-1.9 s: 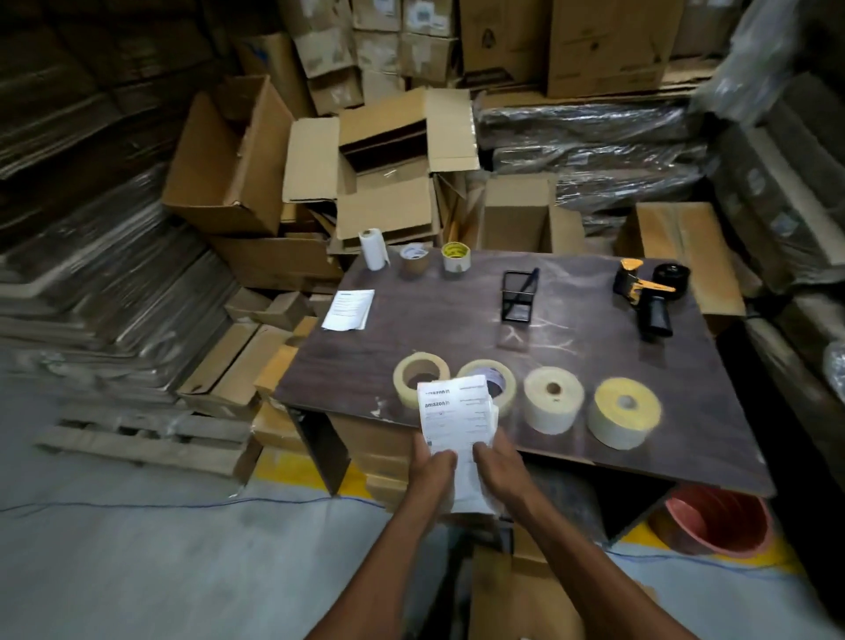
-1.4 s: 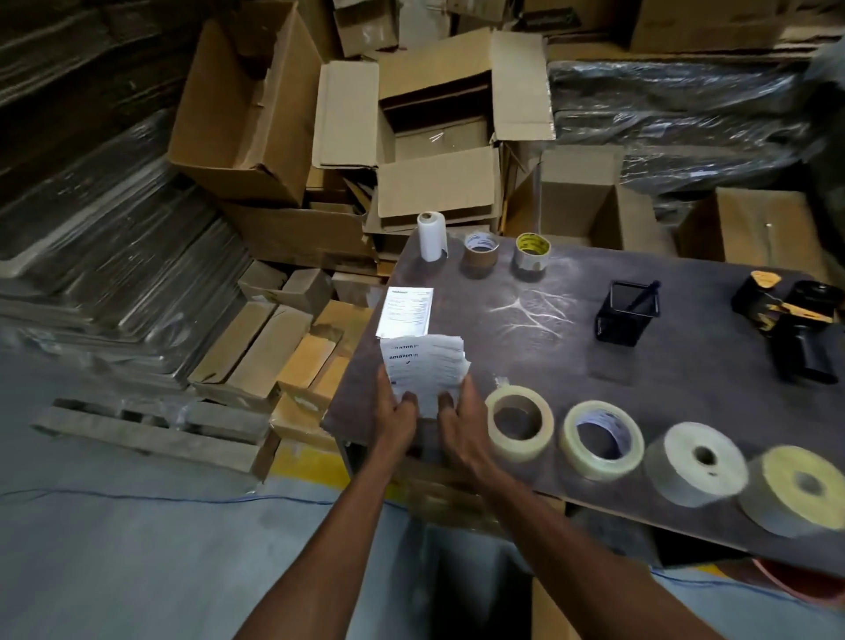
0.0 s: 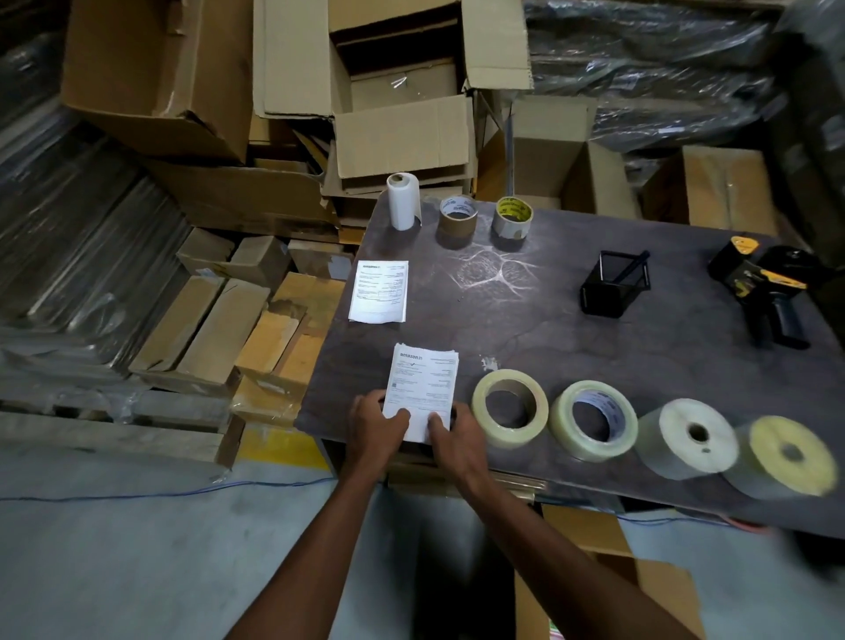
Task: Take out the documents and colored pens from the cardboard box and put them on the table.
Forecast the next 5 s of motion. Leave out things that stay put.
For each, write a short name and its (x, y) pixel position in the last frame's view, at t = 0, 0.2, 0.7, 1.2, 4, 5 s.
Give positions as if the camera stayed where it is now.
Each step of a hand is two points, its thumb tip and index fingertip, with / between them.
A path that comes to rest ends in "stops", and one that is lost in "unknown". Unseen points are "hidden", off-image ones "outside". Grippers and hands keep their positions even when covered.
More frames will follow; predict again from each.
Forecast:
pack of colored pens: hidden hidden hidden hidden (565, 598) outside
pack of colored pens: hidden hidden hidden hidden (582, 595) outside
left hand: (405, 410)/(390, 399) (405, 412)/(389, 403) (427, 489)/(433, 482) (529, 600)/(530, 594) (567, 616)/(567, 612) outside
right hand: (436, 414)/(442, 405) (432, 427)/(436, 409) (459, 491)/(456, 467) (570, 603)/(562, 595) (572, 610)/(574, 599) outside

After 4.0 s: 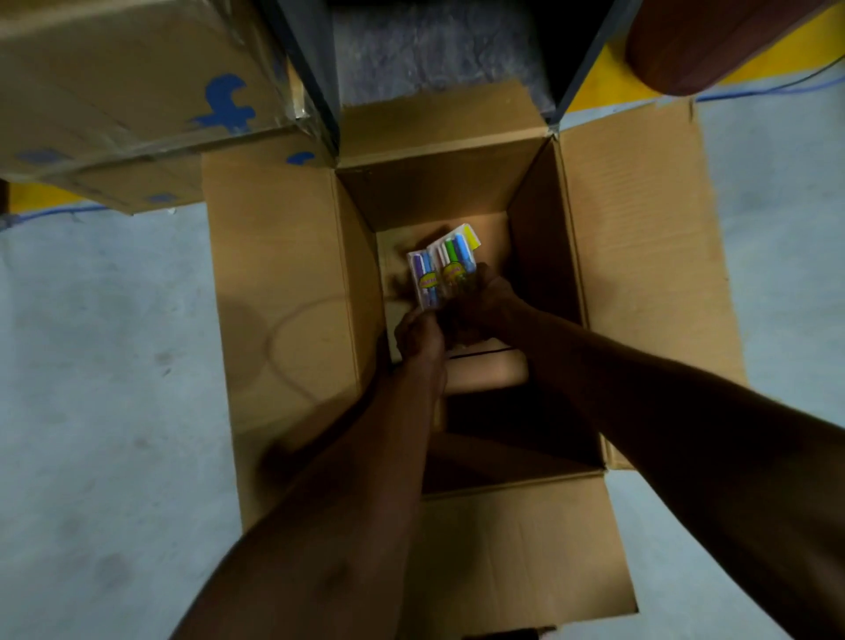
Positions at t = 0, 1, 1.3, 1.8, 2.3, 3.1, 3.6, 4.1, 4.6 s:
pack of colored pens: (426, 280) (363, 262) hidden hidden hidden hidden hidden hidden hidden
pack of colored pens: (457, 264) (500, 250) hidden hidden hidden hidden hidden hidden hidden
left hand: (436, 309)/(441, 306) (353, 327)/(341, 276) unknown
right hand: (444, 297)/(455, 282) (539, 283)/(513, 222) unknown

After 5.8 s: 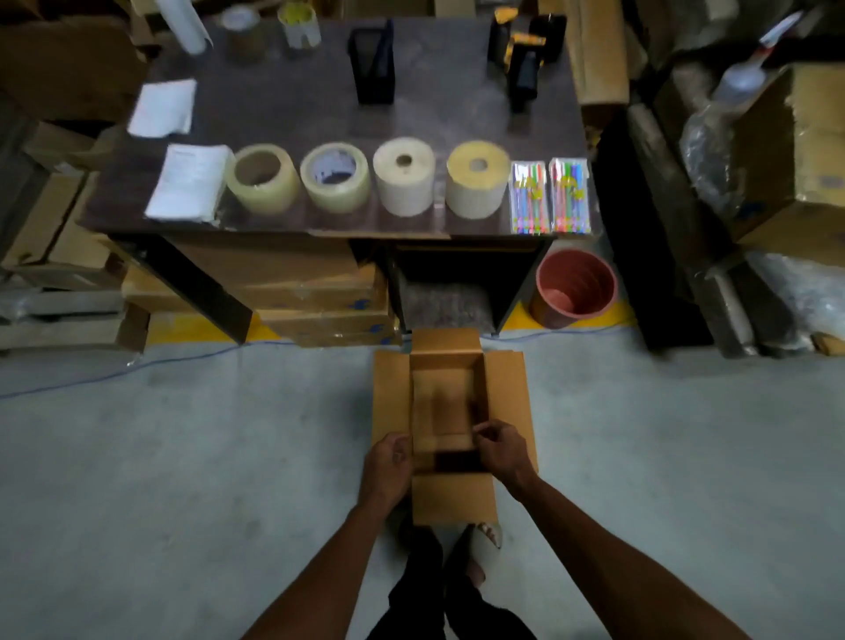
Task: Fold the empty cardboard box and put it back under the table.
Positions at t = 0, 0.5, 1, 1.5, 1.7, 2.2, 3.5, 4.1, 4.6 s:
left hand: (406, 455)/(409, 441) (427, 508)/(419, 489) (436, 518)/(418, 496) (431, 487)/(407, 466) (445, 486)/(425, 452) (438, 506)/(433, 464) (434, 363)/(410, 337) (420, 367)/(414, 350) (416, 406)/(415, 380)
right hand: (477, 437)/(474, 435) (481, 491)/(483, 484) (470, 504)/(488, 503) (497, 467)/(502, 461) (481, 462)/(487, 445) (463, 478)/(463, 456) (461, 357)/(474, 337) (475, 367)/(480, 341) (460, 400)/(460, 374)

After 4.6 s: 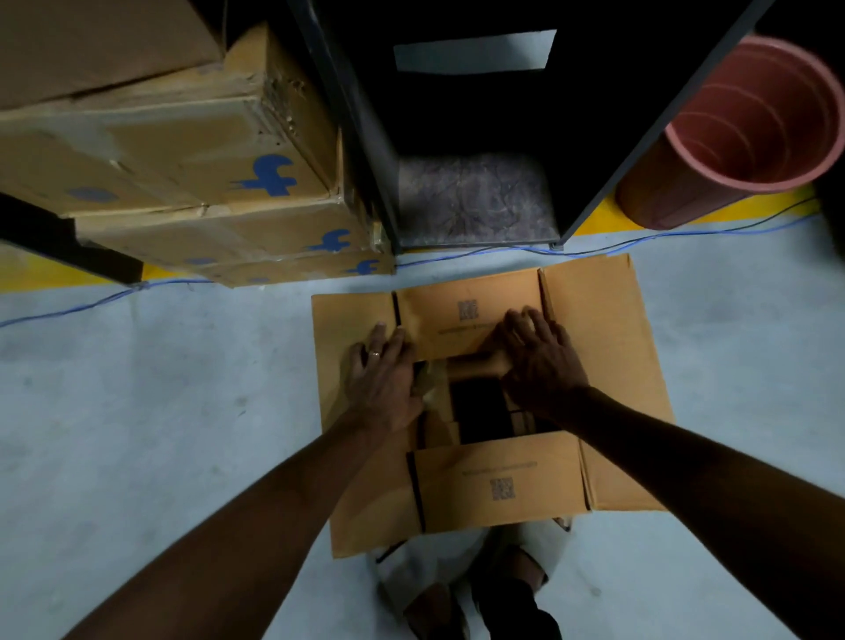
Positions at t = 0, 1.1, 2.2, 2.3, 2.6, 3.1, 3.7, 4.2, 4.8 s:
small brown cardboard box: (486, 396) (477, 414) (534, 403) (538, 402) (507, 404) (490, 403) (494, 387) (516, 263) (505, 240)
left hand: (420, 394)/(414, 339) (404, 457)/(378, 402) (478, 479)/(475, 407) (475, 486)/(474, 409) (478, 486)/(471, 409) (470, 461)/(446, 404) (484, 454)/(414, 404) (490, 339)/(420, 282) (508, 374)/(456, 281)
right hand: (509, 375)/(506, 321) (478, 475)/(484, 424) (628, 427)/(655, 378) (630, 437)/(660, 385) (553, 474)/(547, 423) (521, 444)/(551, 401) (521, 464)/(567, 399) (528, 352)/(580, 299) (495, 369)/(537, 277)

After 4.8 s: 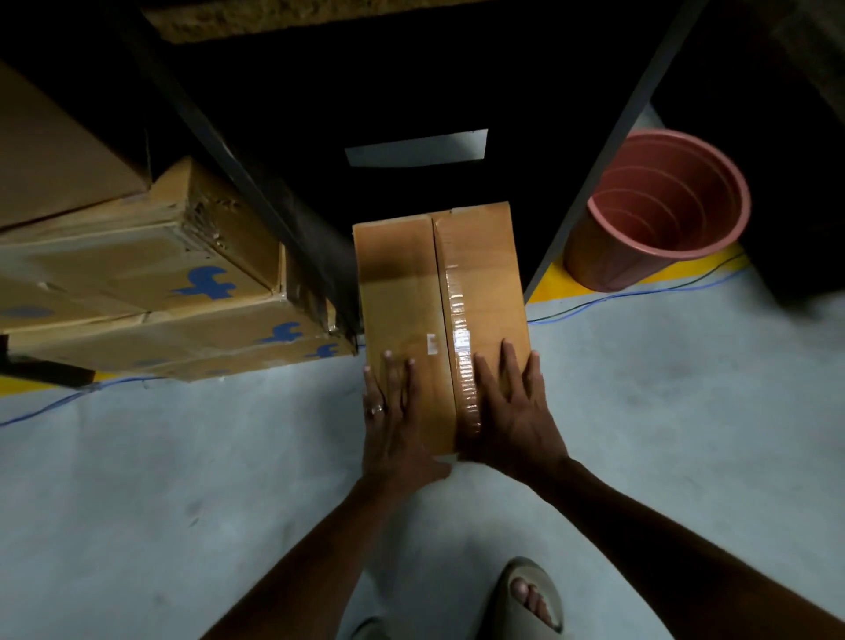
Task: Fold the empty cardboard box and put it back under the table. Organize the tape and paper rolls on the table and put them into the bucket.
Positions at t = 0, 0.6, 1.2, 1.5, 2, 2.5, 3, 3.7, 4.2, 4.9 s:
small brown cardboard box: (444, 327) (443, 302) (442, 273) (438, 265) (436, 261) (423, 253) (409, 256) stops
left hand: (468, 460)/(406, 366) (433, 419)/(422, 346) (425, 365)/(435, 327) (427, 399)/(420, 323) (414, 368)/(412, 302) (405, 349)/(400, 288) (397, 380)/(391, 326) unknown
right hand: (453, 456)/(486, 355) (480, 408)/(466, 343) (480, 334)/(469, 323) (469, 362)/(465, 308) (454, 371)/(455, 295) (440, 349)/(441, 277) (457, 368)/(458, 295) unknown

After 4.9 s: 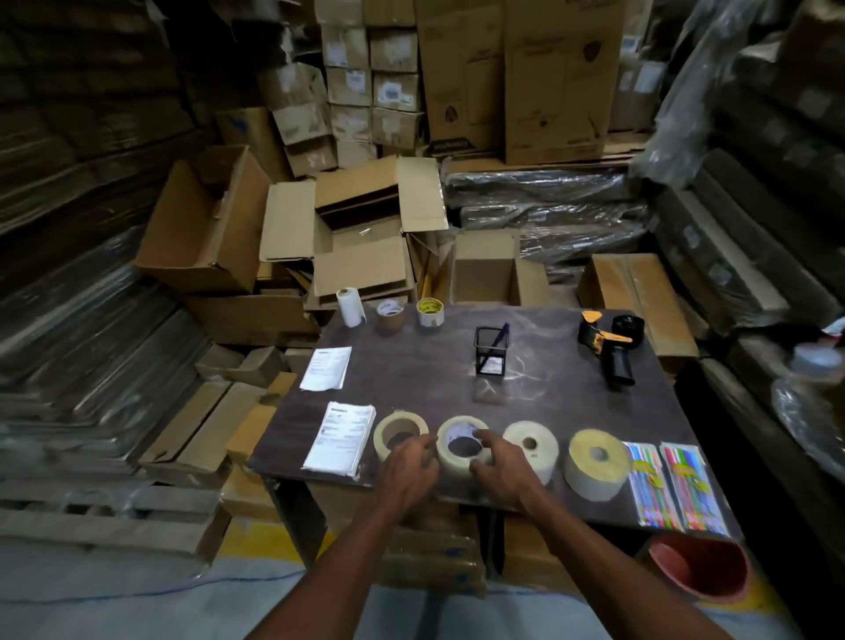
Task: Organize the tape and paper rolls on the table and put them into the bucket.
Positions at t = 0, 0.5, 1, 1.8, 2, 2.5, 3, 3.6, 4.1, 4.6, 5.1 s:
slim white paper roll: (351, 306) (351, 306) (351, 306) (351, 306) (350, 306) (351, 302) (348, 306) (366, 321) (429, 350) (537, 365) (655, 371)
brown tape roll: (391, 315) (391, 315) (391, 315) (391, 315) (391, 315) (390, 313) (381, 322) (407, 328) (487, 369) (601, 401) (717, 415)
left hand: (437, 454)/(433, 434) (405, 393)/(403, 378) (362, 340)/(361, 330) (368, 314)/(335, 303) (369, 311)/(336, 302) (357, 306)/(341, 299) (353, 309)/(343, 308) (372, 328)/(361, 324) (435, 360)/(423, 350) (555, 379)/(538, 364) (669, 383)/(650, 368)
right hand: (472, 462)/(473, 432) (438, 402)/(438, 390) (395, 355)/(395, 347) (370, 313)/(394, 292) (372, 314)/(393, 293) (377, 315)/(399, 297) (365, 324)/(393, 307) (386, 333)/(422, 314) (463, 374)/(506, 353) (584, 408)/(636, 385) (694, 415)/(747, 406)

